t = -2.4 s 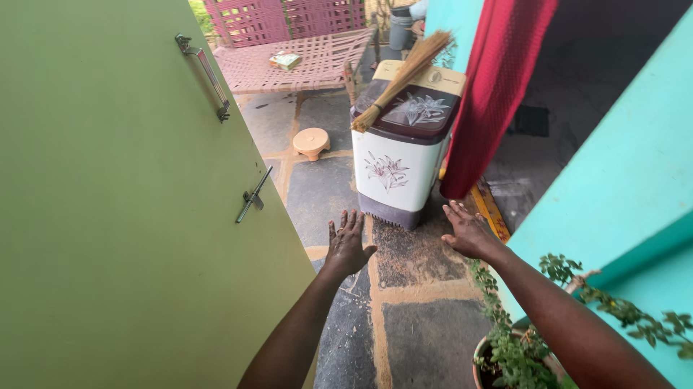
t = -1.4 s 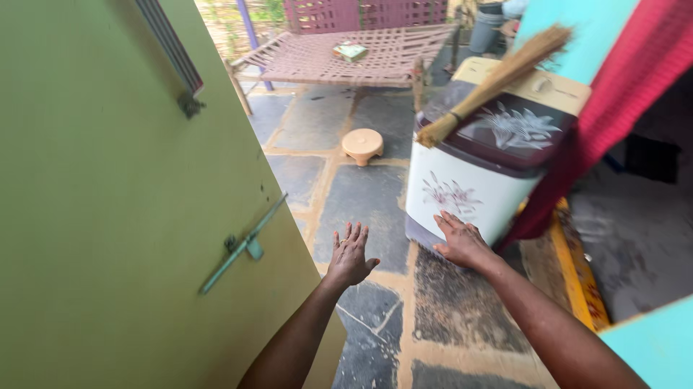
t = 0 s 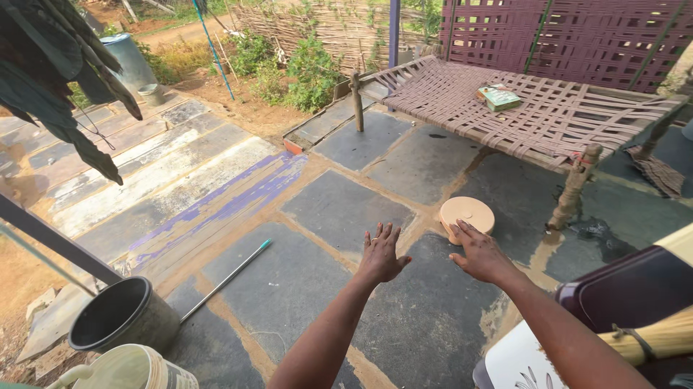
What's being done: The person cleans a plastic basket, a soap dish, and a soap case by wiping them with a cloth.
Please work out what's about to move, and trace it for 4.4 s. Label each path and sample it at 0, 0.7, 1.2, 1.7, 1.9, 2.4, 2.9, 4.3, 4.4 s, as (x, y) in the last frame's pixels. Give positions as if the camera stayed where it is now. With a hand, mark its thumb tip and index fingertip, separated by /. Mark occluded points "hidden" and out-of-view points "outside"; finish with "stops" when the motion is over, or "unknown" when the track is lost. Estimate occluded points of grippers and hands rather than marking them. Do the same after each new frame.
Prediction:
green plaid cloth: hidden (95, 37) (95, 37) (95, 37) (95, 37) (95, 37) (95, 37) outside outside
left hand: (409, 259)/(397, 227) (318, 187)/(299, 169) (227, 183)/(202, 171) (181, 152)/(158, 141) (170, 139)/(147, 128) (127, 109)/(103, 96) (55, 29)/(41, 13) outside outside
right hand: (453, 256)/(454, 223) (361, 159)/(352, 138) (264, 154)/(248, 136) (214, 122)/(199, 106) (199, 109)/(182, 92) (145, 74)/(125, 57) (81, 4)/outside outside outside

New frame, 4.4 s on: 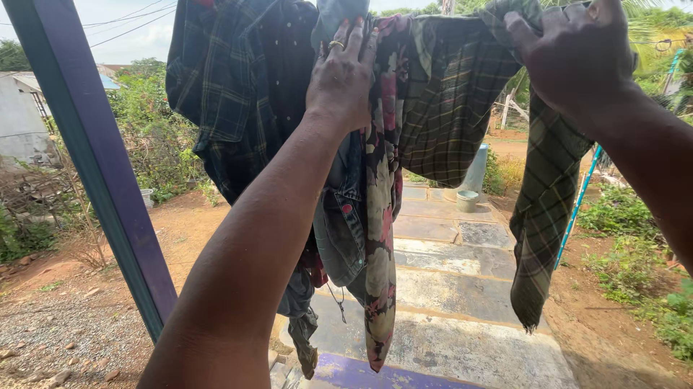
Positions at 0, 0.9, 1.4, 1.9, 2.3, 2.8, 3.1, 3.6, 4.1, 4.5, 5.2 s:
green plaid cloth: (509, 92) (462, 280) (436, 314) (403, 343) (402, 363) outside outside hidden hidden hidden hidden
left hand: (361, 122)/(371, 28) (452, 224)/(436, 186) (385, 323)/(378, 278) outside outside outside outside unknown
right hand: (523, 35)/(519, 18) (455, 372)/(417, 325) outside outside outside outside outside unknown

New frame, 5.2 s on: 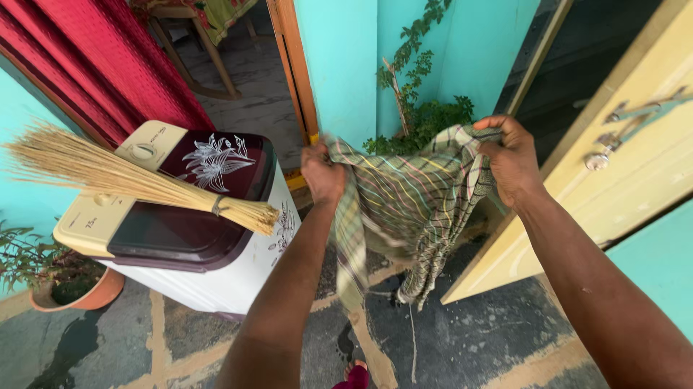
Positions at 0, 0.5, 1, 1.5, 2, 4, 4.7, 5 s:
green plaid cloth: (406, 205) (394, 152) (422, 118) (414, 116) (449, 77) outside (662, 54) (681, 50)
left hand: (332, 159)/(328, 149) (374, 163)/(377, 165) (368, 133)/(373, 140) (383, 93)/(380, 97) (422, 49)/(424, 59) (600, 38)/(595, 40) outside outside
right hand: (477, 146)/(477, 124) (440, 77)/(438, 63) (461, 49)/(463, 33) (485, 50)/(486, 43) (520, 56)/(533, 42) outside outside outside

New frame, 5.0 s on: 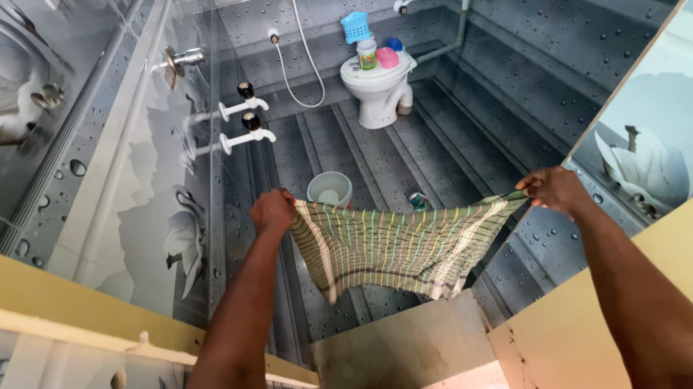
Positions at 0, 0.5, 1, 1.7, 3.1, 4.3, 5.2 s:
green plaid cloth: (395, 246) (413, 158) (422, 230) (423, 167) (374, 49) (389, 9) (399, 8)
left hand: (292, 204)/(291, 199) (324, 173)/(312, 170) (331, 208)/(308, 191) (320, 159)/(317, 150) (375, 19)/(380, 20) (366, 0)/(361, 1) (348, 5)/(347, 6)
right hand: (526, 189)/(520, 188) (484, 159)/(483, 145) (500, 148)/(494, 148) (517, 126)/(514, 118) (383, 23)/(385, 7) outside outside

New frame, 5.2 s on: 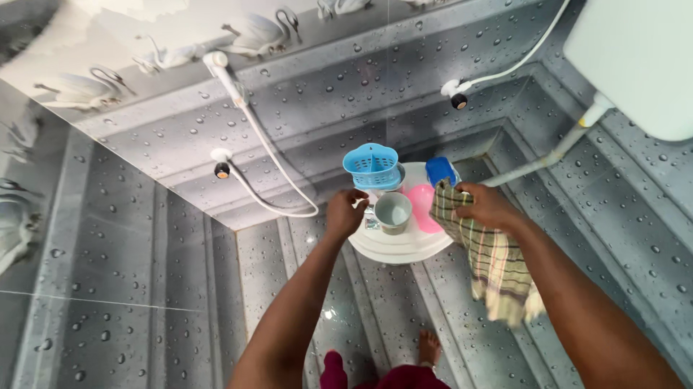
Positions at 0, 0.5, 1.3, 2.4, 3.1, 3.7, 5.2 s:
green plaid cloth: (489, 254) (471, 199) (500, 136) (357, 114) (379, 129) (365, 139) (432, 183)
light blue perforated plastic basket: (371, 166) (371, 166) (362, 143) (309, 116) (334, 145) (316, 114) (378, 129)
left hand: (368, 204)/(365, 199) (387, 191)/(387, 189) (357, 142)/(353, 138) (287, 103)/(323, 119) (318, 98)/(326, 123) (322, 93)/(337, 125) (387, 120)/(392, 145)
right hand: (456, 216)/(454, 198) (470, 171)/(470, 168) (510, 94)/(509, 92) (330, 147)/(335, 127) (326, 87)/(352, 105) (345, 168)/(349, 133) (406, 164)/(393, 156)

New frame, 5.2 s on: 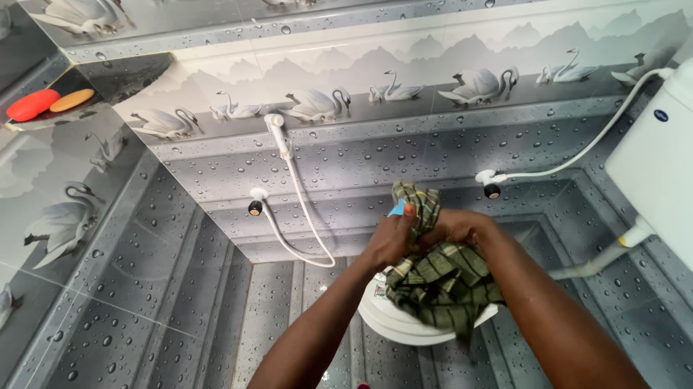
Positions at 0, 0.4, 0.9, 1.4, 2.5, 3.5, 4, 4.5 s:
green plaid cloth: (439, 276) (426, 229) (445, 187) (414, 204) (411, 204) (458, 236) (442, 272) (529, 196)
light blue perforated plastic basket: (397, 210) (392, 208) (384, 206) hidden (396, 241) (423, 229) (478, 201) (488, 228)
left hand: (404, 207)/(408, 228) (371, 197)/(397, 213) (368, 193)/(365, 217) (368, 190)/(375, 204) (374, 179)/(380, 203) (374, 164)/(388, 197) (386, 166)/(411, 183) (448, 173)/(465, 198)
right hand: (416, 251)/(405, 239) (393, 253)/(402, 233) (422, 214)/(423, 199) (381, 210)/(387, 203) (408, 200)/(398, 197) (471, 173)/(436, 183) (521, 181)/(475, 173) (550, 185)/(517, 183)

